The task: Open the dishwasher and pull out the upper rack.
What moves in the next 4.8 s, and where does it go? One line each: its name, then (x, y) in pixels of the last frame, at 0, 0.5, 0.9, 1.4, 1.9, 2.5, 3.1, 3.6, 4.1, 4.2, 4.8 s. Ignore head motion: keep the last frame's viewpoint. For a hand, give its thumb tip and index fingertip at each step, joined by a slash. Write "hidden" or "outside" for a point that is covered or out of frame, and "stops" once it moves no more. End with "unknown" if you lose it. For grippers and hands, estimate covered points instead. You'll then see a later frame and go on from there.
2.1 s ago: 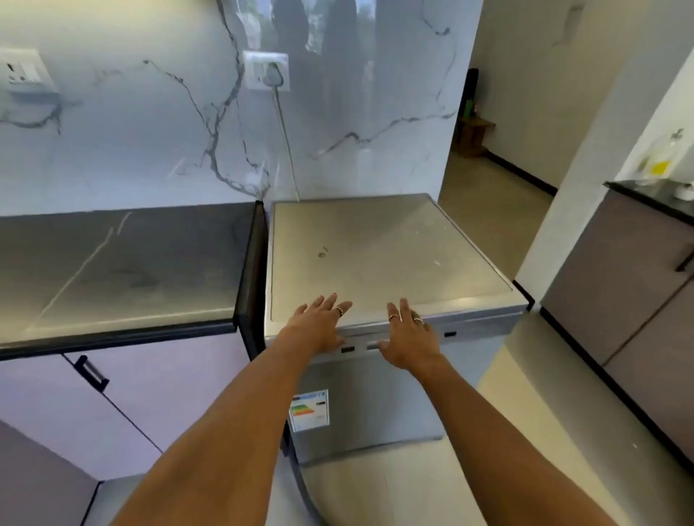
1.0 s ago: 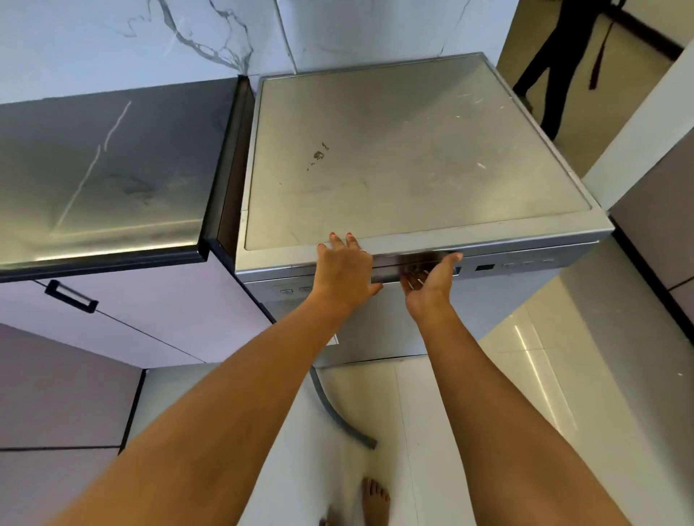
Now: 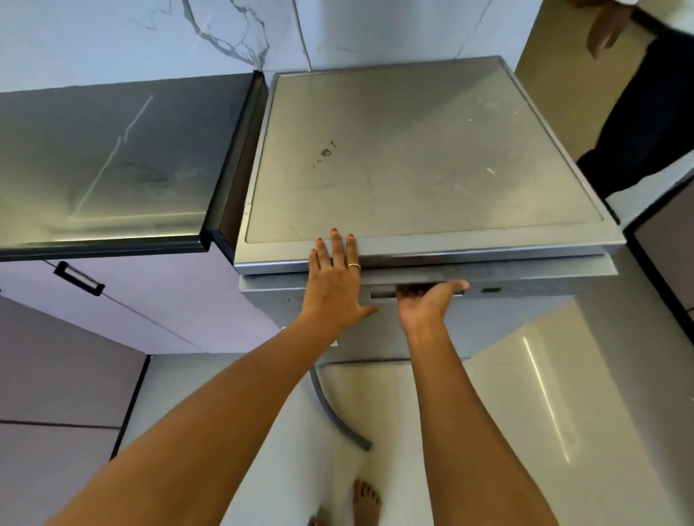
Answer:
silver dishwasher door: (390, 318) (403, 350) (406, 385) (411, 449) (412, 465) (418, 471) (404, 465) (400, 463) (400, 463) (391, 460) (391, 460)
left hand: (378, 302)/(347, 232) (372, 357)/(353, 304) (368, 422)/(356, 356) outside/(364, 462) outside/(362, 492) outside outside outside outside outside outside
right hand: (460, 278)/(425, 267) (463, 342)/(453, 353) (454, 396)/(468, 357) (447, 500)/(461, 460) outside/(433, 484) outside outside outside outside outside outside

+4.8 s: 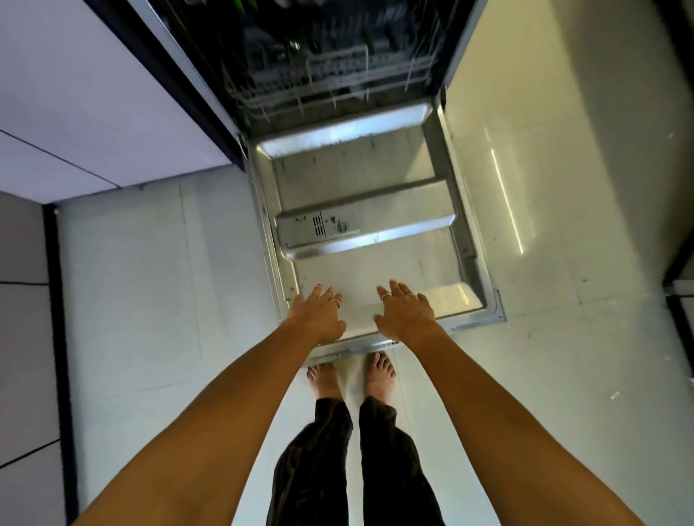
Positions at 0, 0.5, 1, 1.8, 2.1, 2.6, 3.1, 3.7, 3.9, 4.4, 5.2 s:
upper wire dishwasher rack: outside outside outside outside outside outside outside outside outside (342, 1) (350, 24)
left hand: (344, 319)/(340, 287) (299, 206)/(287, 164) (188, 83)/(207, 36) outside outside outside (243, 33)/(244, 40) (265, 83)/(267, 81) (259, 94)/(254, 94) (255, 104)/(253, 106) (259, 150)/(265, 157)
right hand: (375, 313)/(380, 280) (363, 251)/(378, 206) (267, 145)/(296, 124) (284, 10)/outside outside outside (333, 1)/(339, 7) (361, 61)/(355, 65) (356, 74)/(350, 78) (359, 86)/(358, 89) (362, 120)/(364, 131)

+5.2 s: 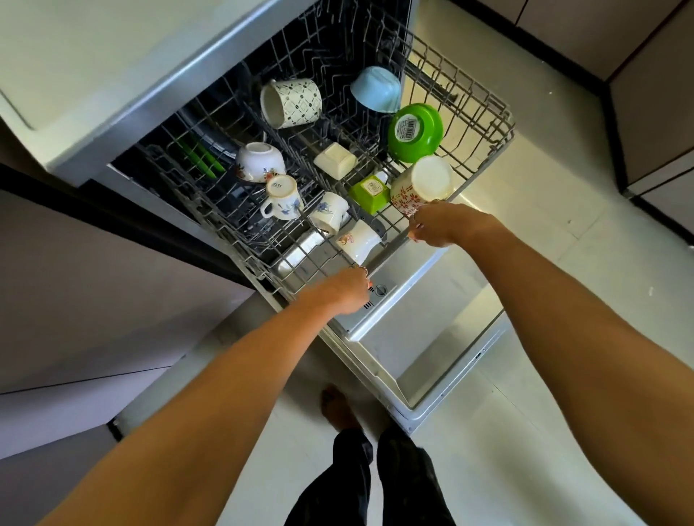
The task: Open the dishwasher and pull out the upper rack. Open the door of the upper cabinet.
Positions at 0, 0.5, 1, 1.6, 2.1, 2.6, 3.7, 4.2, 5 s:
upper wire dishwasher rack: (331, 163) (331, 166) (345, 181) (348, 185) (345, 188) (330, 179) (330, 179) hidden hidden
left hand: (361, 287)/(359, 288) (374, 289)/(365, 297) (397, 313)/(387, 316) (411, 318)/(402, 324) (416, 323)/(400, 325) (397, 303)/(375, 287) unknown
right hand: (416, 232)/(414, 234) (425, 237)/(420, 235) (451, 263)/(445, 261) (459, 269)/(456, 269) (463, 273)/(457, 266) (428, 267)/(427, 235) unknown

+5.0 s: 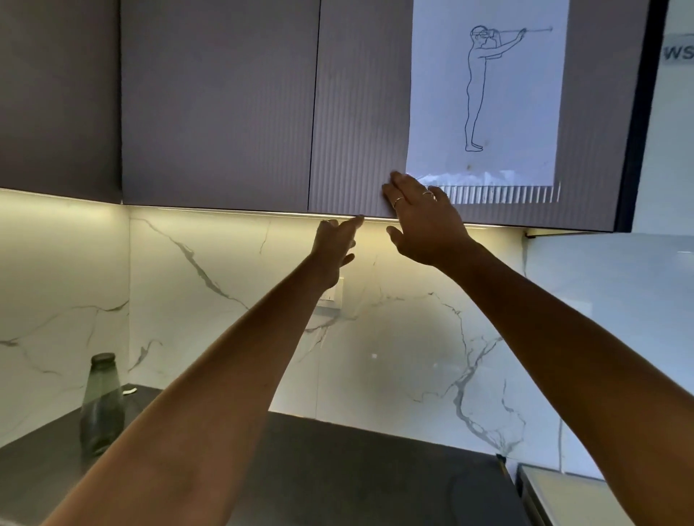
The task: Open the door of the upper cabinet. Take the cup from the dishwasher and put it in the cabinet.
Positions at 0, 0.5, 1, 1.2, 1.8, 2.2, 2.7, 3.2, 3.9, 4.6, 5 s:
mauve cabinet door with paper drawing: (477, 108) (448, 99) (423, 72) (415, 52) outside outside outside outside outside outside hidden
left hand: (362, 218)/(347, 225) (344, 201)/(338, 207) (337, 196)/(331, 206) (345, 190)/(334, 191) (444, 196)/(395, 167) outside outside outside outside outside unknown
right hand: (388, 226)/(387, 181) (382, 217)/(385, 180) (345, 171)/(368, 149) (303, 126)/(339, 95) outside unknown

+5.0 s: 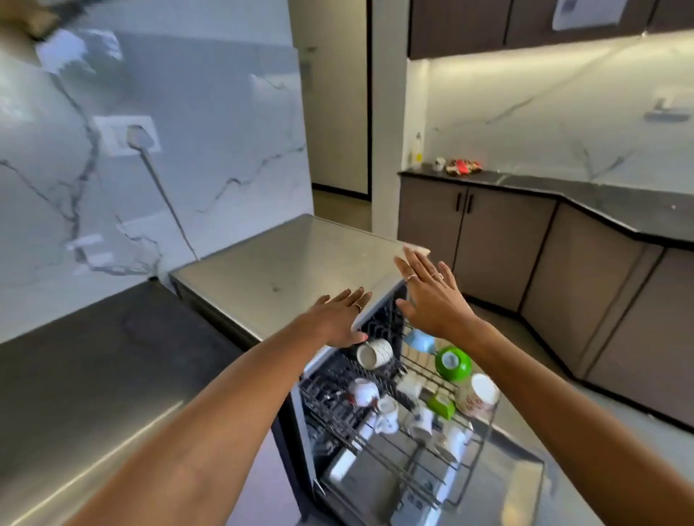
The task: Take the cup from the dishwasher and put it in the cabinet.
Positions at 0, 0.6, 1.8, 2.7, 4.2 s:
white mug with black geometric pattern: (374, 354) (374, 354) (374, 354) (382, 359) (353, 319)
white mug with red flowers: (477, 395) (477, 395) (475, 400) (459, 379) (415, 297)
left hand: (365, 333)/(369, 287) (408, 404)/(399, 378) (397, 372)/(395, 352) (386, 374)/(376, 347) (350, 297)/(323, 284)
right hand: (397, 297)/(398, 251) (466, 371)/(471, 342) (484, 415)/(477, 383) (454, 384)/(455, 359) (408, 294)/(409, 258)

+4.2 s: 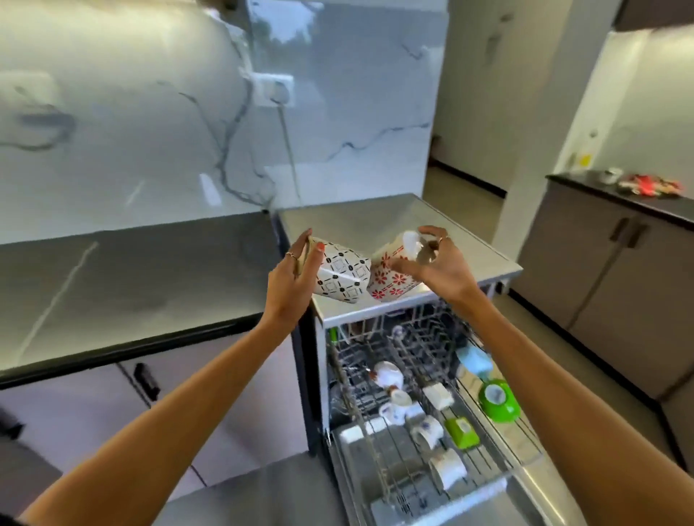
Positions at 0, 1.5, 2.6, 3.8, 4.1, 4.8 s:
white mug with black geometric pattern: (338, 271) outside outside outside outside outside
white mug with red flowers: (396, 269) outside outside outside outside outside
left hand: (319, 243)/(313, 228) outside outside outside outside outside
right hand: (387, 263)/(415, 232) outside outside outside outside outside

